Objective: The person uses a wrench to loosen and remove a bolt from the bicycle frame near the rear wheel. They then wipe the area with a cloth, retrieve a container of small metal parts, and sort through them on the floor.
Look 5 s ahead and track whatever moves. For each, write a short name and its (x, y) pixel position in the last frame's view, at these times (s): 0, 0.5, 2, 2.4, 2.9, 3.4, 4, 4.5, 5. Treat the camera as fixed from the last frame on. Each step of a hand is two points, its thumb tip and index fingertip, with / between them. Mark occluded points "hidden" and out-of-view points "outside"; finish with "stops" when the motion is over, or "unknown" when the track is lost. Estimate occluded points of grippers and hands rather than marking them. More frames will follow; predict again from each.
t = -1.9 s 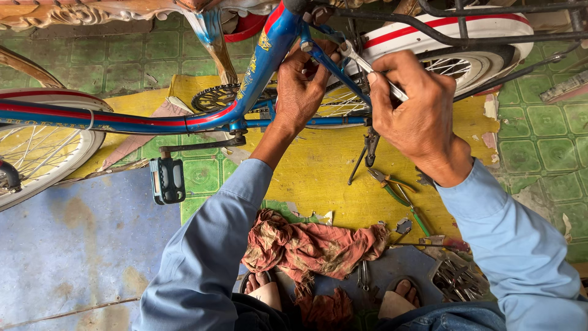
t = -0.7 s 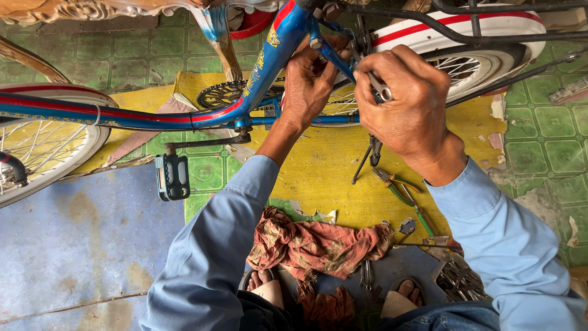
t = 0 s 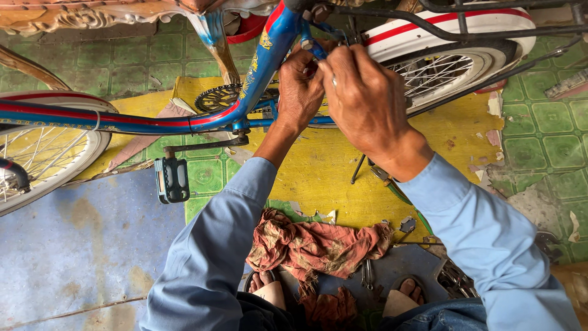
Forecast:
silver combination wrench: (333, 78) (326, 38) (433, 62) (409, 77) (348, 93) (364, 75) (348, 60) (340, 76) (329, 19)
left hand: (332, 59)/(332, 51) (321, 62)/(315, 71) (319, 60)/(322, 55) (325, 57)/(322, 57) (328, 57)/(328, 48) (330, 58)/(328, 53) (332, 56)/(332, 50) (329, 57)/(327, 52) (322, 57)/(323, 48)
right hand: (321, 64)/(334, 65) (320, 45)/(330, 37) (419, 62)/(410, 61) (400, 68)/(400, 68) (339, 85)/(345, 74) (369, 75)/(369, 58) (347, 72)/(348, 74) (348, 72)/(341, 52) (328, 29)/(339, 37)

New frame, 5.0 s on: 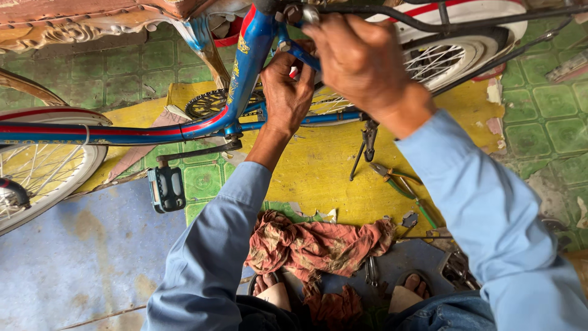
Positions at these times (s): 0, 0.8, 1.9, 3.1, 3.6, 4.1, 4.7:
silver combination wrench: (311, 18) (359, 61) (371, 57) (321, 104) (331, 21) (370, 57) (387, 49)
left hand: (310, 57)/(310, 47) (319, 54)/(314, 46) (322, 54)/(318, 49) (314, 59)/(311, 53) (312, 56)/(313, 50) (323, 54)/(320, 50) (322, 52)/(323, 48)
right hand: (311, 29)/(322, 36) (357, 58)/(358, 52) (361, 56)/(365, 54) (329, 91)/(317, 78) (320, 37)/(321, 32) (364, 64)/(360, 69) (385, 59)/(373, 62)

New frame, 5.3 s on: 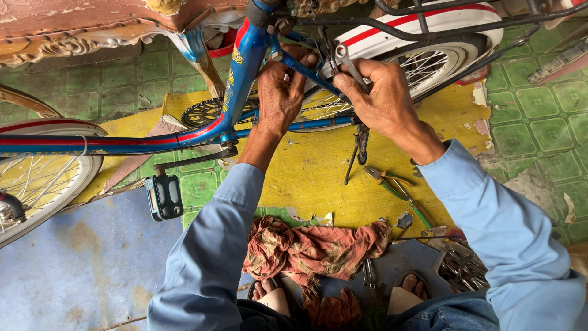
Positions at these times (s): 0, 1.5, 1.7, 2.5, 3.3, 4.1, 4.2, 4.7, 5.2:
silver combination wrench: (354, 73) (357, 71) (356, 71) (347, 64) (365, 69) (379, 65) (375, 67) (366, 68) (349, 72)
dark metal brake caliper with bolt: (328, 53) (327, 54) (325, 53) (326, 52) (330, 48) (340, 45) (339, 45) (333, 50) (321, 53)
left hand: (313, 58)/(313, 58) (313, 60)/(311, 54) (308, 59)/(308, 52) (290, 67)/(294, 50) (315, 62)/(313, 56) (320, 68)/(319, 59) (320, 66)/(320, 53) (312, 67)/(312, 58) (294, 62)/(299, 56)
right hand: (337, 81)/(337, 76) (334, 78)/(335, 73) (333, 79)/(335, 74) (336, 73)/(324, 81) (340, 73)/(336, 74) (351, 69)/(346, 73) (350, 71)/(346, 73) (344, 73)/(340, 76) (329, 77)/(326, 77)

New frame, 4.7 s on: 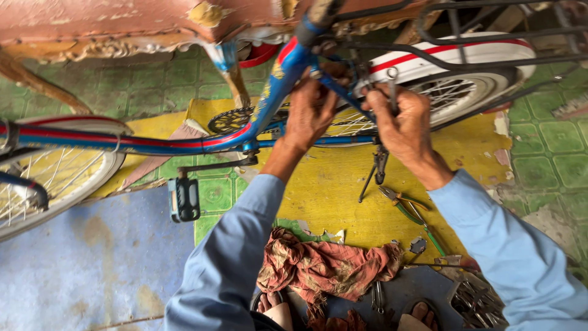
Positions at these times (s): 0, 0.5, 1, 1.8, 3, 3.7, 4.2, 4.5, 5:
silver combination wrench: (393, 90) (375, 93) (391, 94) (407, 92) (392, 97) (390, 100) (396, 99) (402, 97) (401, 98)
dark metal brake caliper with bolt: (362, 70) (350, 72) (361, 68) (374, 65) (362, 70) (361, 71) (365, 70) stops
left hand: (339, 85)/(339, 76) (323, 79)/(327, 73) (336, 94)/(330, 87) (356, 81)/(355, 72) (339, 85)/(341, 71) (341, 85)/(339, 76) (342, 85)/(346, 74) stops
right hand: (371, 93)/(366, 95) (356, 96)/(352, 96) (370, 94)/(364, 93) (382, 90)/(376, 90) (368, 94)/(365, 92) (365, 96)/(364, 93) (373, 95)/(369, 92) stops

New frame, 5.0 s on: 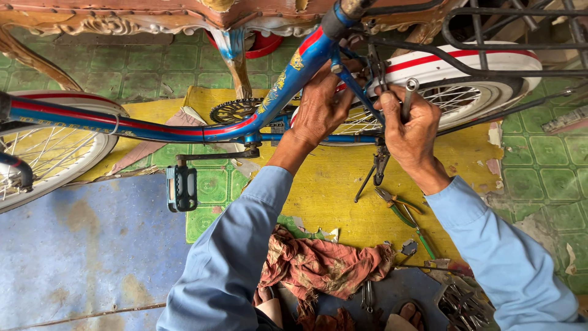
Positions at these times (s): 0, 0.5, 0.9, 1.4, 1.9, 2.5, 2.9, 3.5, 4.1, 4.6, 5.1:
left hand: (350, 87)/(356, 69) (347, 81)/(352, 68) (354, 92)/(349, 82) (355, 93)/(347, 81) (357, 80)/(361, 70) (350, 83)/(353, 69) (350, 83)/(350, 73) (348, 82)/(348, 72) (351, 83)/(348, 71) (342, 86)/(346, 70) (349, 82)/(348, 75)
right hand: (385, 94)/(381, 91) (383, 94)/(379, 90) (388, 92)/(383, 90) (386, 94)/(381, 89) (384, 95)/(381, 91) (380, 96)/(376, 91) (378, 96)/(374, 91) (377, 96)/(373, 90) (377, 95)/(373, 90) (373, 96)/(369, 92) (372, 96)/(367, 94)

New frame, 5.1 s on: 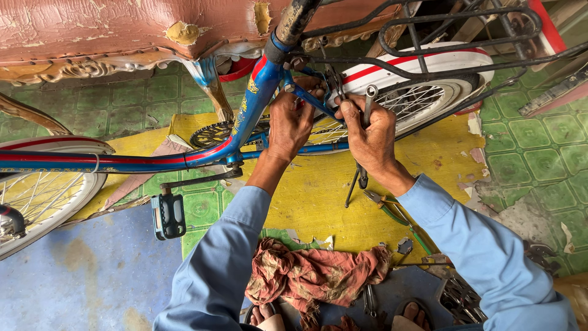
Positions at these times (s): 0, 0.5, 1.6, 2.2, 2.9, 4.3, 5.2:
silver combination wrench: (368, 106) (370, 109) (371, 108) (376, 104) (400, 110) (385, 130) (346, 106)
dark metal brake caliper with bolt: (335, 83) (340, 82) (339, 81) (341, 79) (359, 78) (339, 83) (348, 81)
left hand: (319, 93)/(318, 87) (320, 93)/(317, 84) (322, 91)/(322, 85) (317, 91)/(316, 83) (302, 108)/(299, 103) (335, 113)/(335, 99) (333, 84)/(337, 78)
right hand: (343, 104)/(338, 102) (347, 102)/(343, 96) (348, 102)/(345, 96) (350, 99)/(346, 97) (370, 102)/(361, 100) (365, 103)/(361, 91) (348, 103)/(353, 104)

